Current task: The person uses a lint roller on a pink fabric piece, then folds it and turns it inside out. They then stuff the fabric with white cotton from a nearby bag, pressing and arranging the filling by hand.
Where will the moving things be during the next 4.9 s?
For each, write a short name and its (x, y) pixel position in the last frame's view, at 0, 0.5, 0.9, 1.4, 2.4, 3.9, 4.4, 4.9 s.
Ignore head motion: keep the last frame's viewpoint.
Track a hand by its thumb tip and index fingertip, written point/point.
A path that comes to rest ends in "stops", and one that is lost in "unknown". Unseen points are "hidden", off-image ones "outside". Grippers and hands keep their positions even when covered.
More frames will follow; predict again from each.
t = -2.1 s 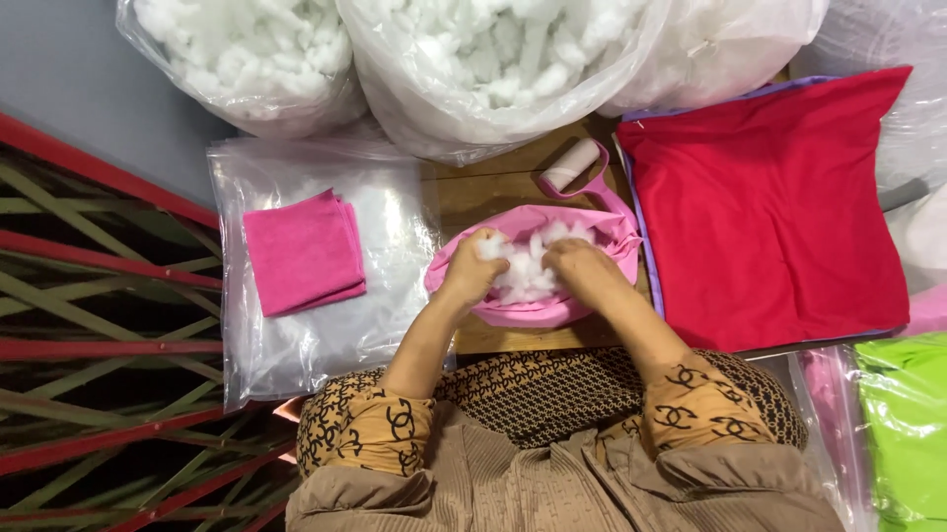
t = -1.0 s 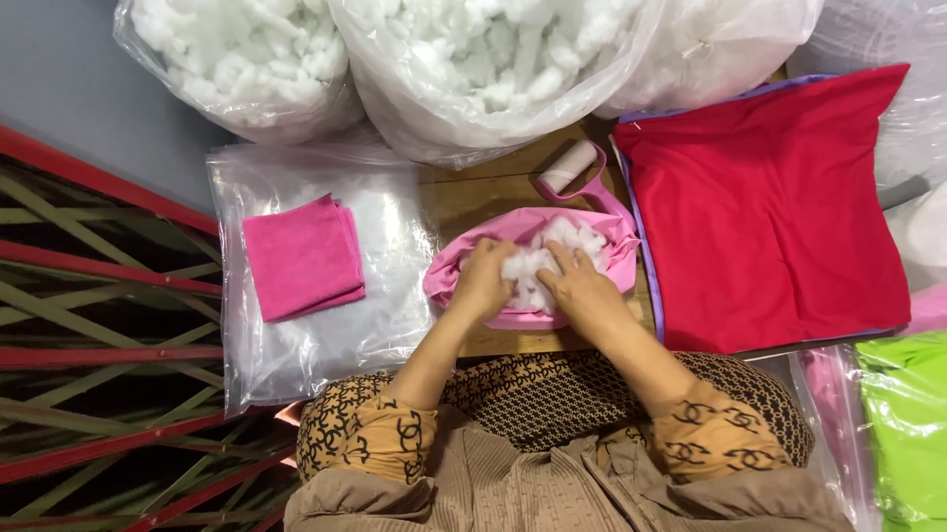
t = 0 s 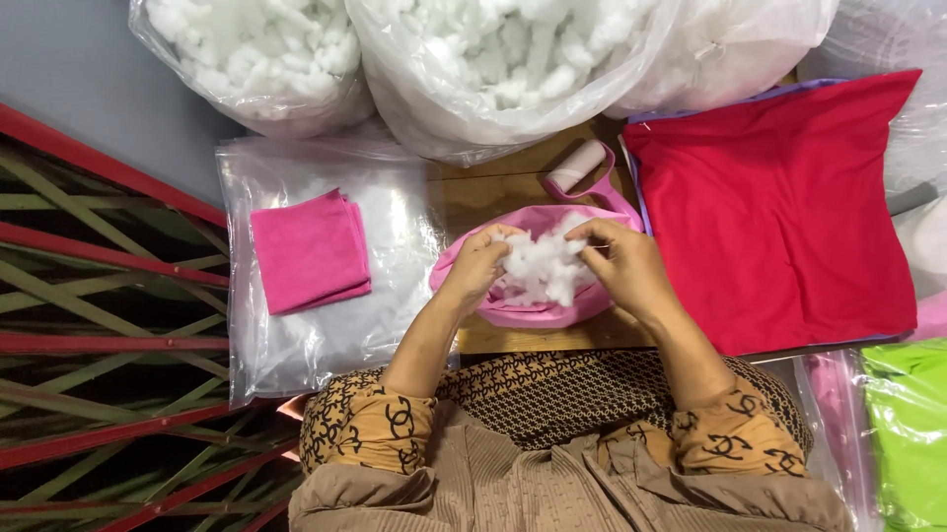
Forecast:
handful of white cotton: hidden hidden hidden hidden hidden outside (549, 59) (535, 224)
left hand: (513, 253)/(525, 238) (514, 243)/(513, 232) (535, 286)/(535, 277) (535, 267)/(530, 259) (545, 306)/(540, 266) outside (507, 75)/(512, 67) (527, 263)/(512, 210)
right hand: (582, 251)/(571, 236) (576, 254)/(568, 246) (560, 300)/(545, 278) (596, 248)/(593, 211) (563, 282)/(551, 261) (560, 11)/outside (565, 68)/(566, 52) (550, 269)/(545, 260)

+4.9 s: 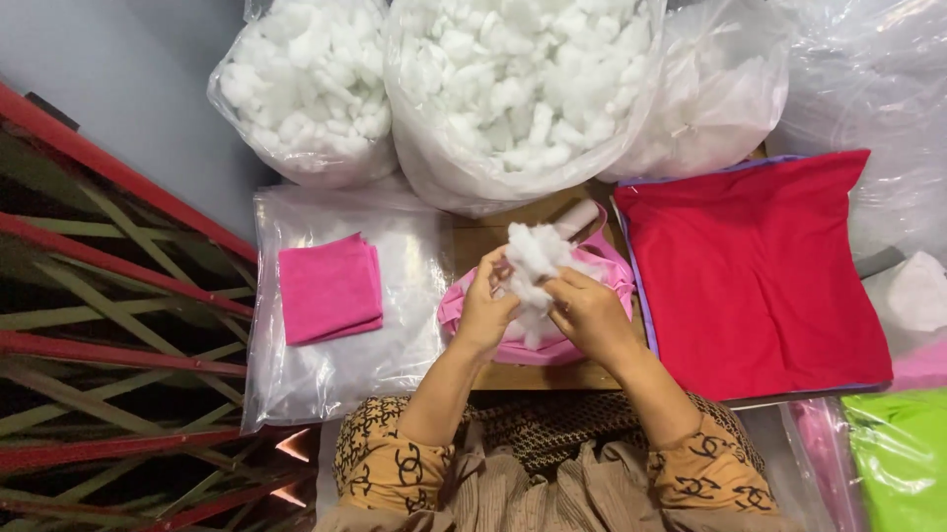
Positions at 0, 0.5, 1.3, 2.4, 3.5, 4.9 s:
white cotton filling: (545, 316) (545, 316) (539, 302) stops
left hand: (527, 297)/(514, 250) (533, 277)/(523, 270) (537, 304)/(540, 296) (515, 289)/(512, 266) (499, 287)/(499, 259) (499, 277)/(492, 258)
right hand: (548, 303)/(543, 294) (532, 311)/(532, 312) (540, 291)/(542, 263) (580, 271)/(576, 250) (559, 297)/(549, 278) (587, 282)/(578, 268)

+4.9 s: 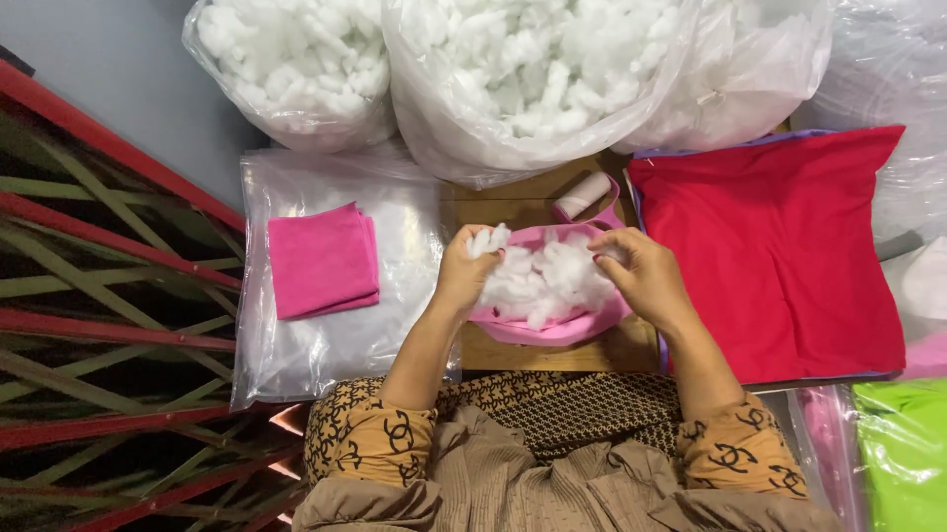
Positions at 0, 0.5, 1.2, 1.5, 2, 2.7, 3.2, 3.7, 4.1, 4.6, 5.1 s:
left hand: (504, 257)/(497, 236) (498, 252)/(501, 233) (560, 283)/(542, 246) (519, 281)/(518, 236) (540, 304)/(543, 262) (539, 299)/(535, 274) (512, 286)/(512, 250) (525, 288)/(532, 263) (539, 278)/(538, 251) (484, 243)/(477, 235) (499, 263)/(496, 238)
right hand: (598, 264)/(590, 249) (564, 282)/(553, 247) (555, 287)/(544, 266) (584, 260)/(582, 243) (549, 279)/(551, 268) (546, 290)/(540, 277) (569, 287)/(557, 258) (556, 279)/(547, 249) (565, 264)/(560, 246) (569, 273)/(559, 254) (565, 257)/(556, 244)

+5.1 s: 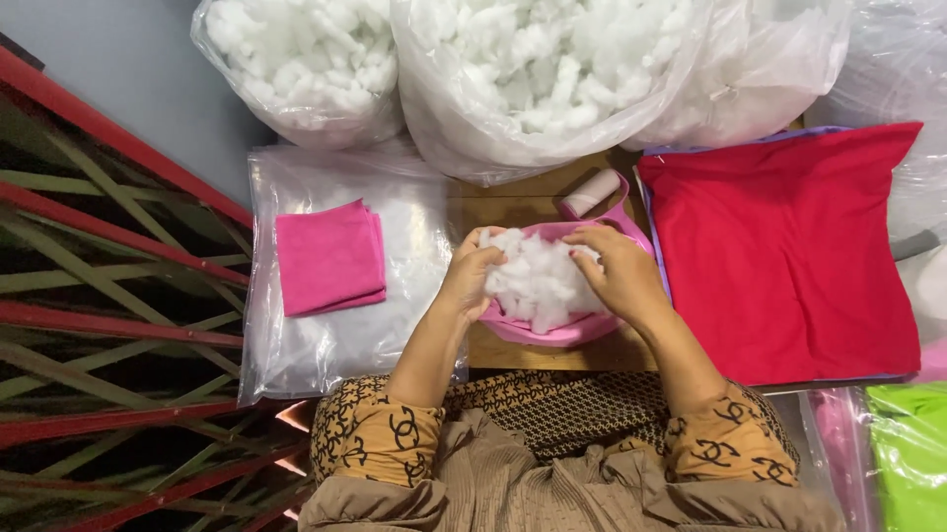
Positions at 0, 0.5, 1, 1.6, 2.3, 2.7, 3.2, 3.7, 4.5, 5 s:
white cotton filling: (539, 276) (552, 279) (551, 276) (556, 281) (565, 280) (568, 280) (555, 267) (564, 274) (550, 272) (552, 277)
left hand: (507, 260)/(504, 235) (531, 263)/(531, 241) (528, 256)/(529, 242) (538, 293)/(543, 256) (548, 266)/(545, 245) (532, 266)/(529, 252) (558, 311)/(557, 282) (523, 310)/(526, 290) (534, 313)/(538, 274) (541, 316)/(530, 273)
right hand: (574, 255)/(565, 242) (575, 260)/(568, 242) (559, 306)/(544, 280) (549, 284)/(538, 253) (579, 257)/(578, 243) (600, 244)/(609, 233) (577, 314)/(559, 283) (601, 282)/(591, 255) (553, 301)/(549, 265) (564, 303)/(558, 258)

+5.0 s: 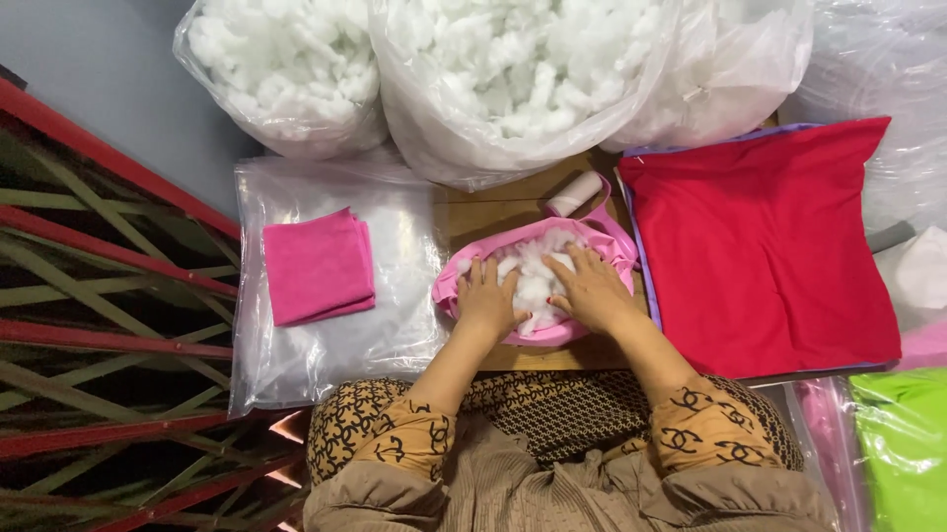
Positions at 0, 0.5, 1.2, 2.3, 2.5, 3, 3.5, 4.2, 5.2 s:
white cotton filling: (536, 278) (554, 277) (552, 262) (552, 262) (552, 262) (546, 271) (535, 274) (551, 270) (544, 276)
handful of white cotton: hidden hidden (579, 87) (542, 279) (545, 271) hidden hidden hidden hidden
left hand: (528, 317)/(516, 275) (549, 280)/(543, 259) (567, 108)/(560, 64) (545, 250)/(545, 232) (537, 260)/(538, 240) (524, 282)/(526, 254) (514, 280)/(518, 279) (548, 309)/(550, 267) (462, 275)/(460, 272)
right hand: (550, 303)/(543, 260) (573, 244)/(569, 217) (598, 85)/(586, 64) (558, 287)/(532, 268) (560, 280)/(545, 251) (567, 264)/(564, 216) (553, 284)/(545, 263) (577, 256)/(569, 230) (499, 295)/(485, 267)

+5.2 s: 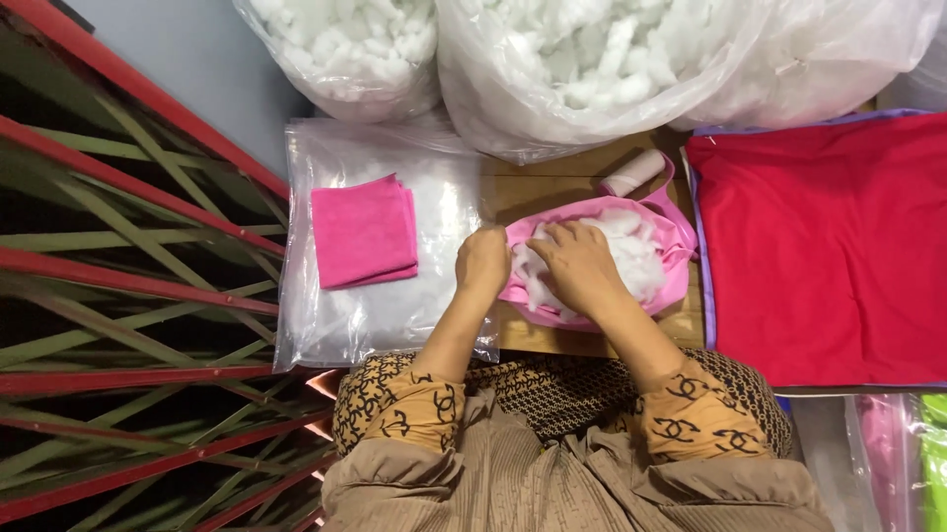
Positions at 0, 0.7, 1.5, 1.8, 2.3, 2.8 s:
left hand: (505, 252)/(502, 248) (554, 293)/(561, 259) (581, 301)/(593, 258) (559, 264)/(575, 250) (545, 303)/(569, 240) (618, 143)/(627, 109)
right hand: (542, 275)/(531, 245) (594, 279)/(588, 243) (609, 283)/(593, 249) (629, 272)/(615, 250) (608, 290)/(605, 232) (648, 153)/(652, 120)

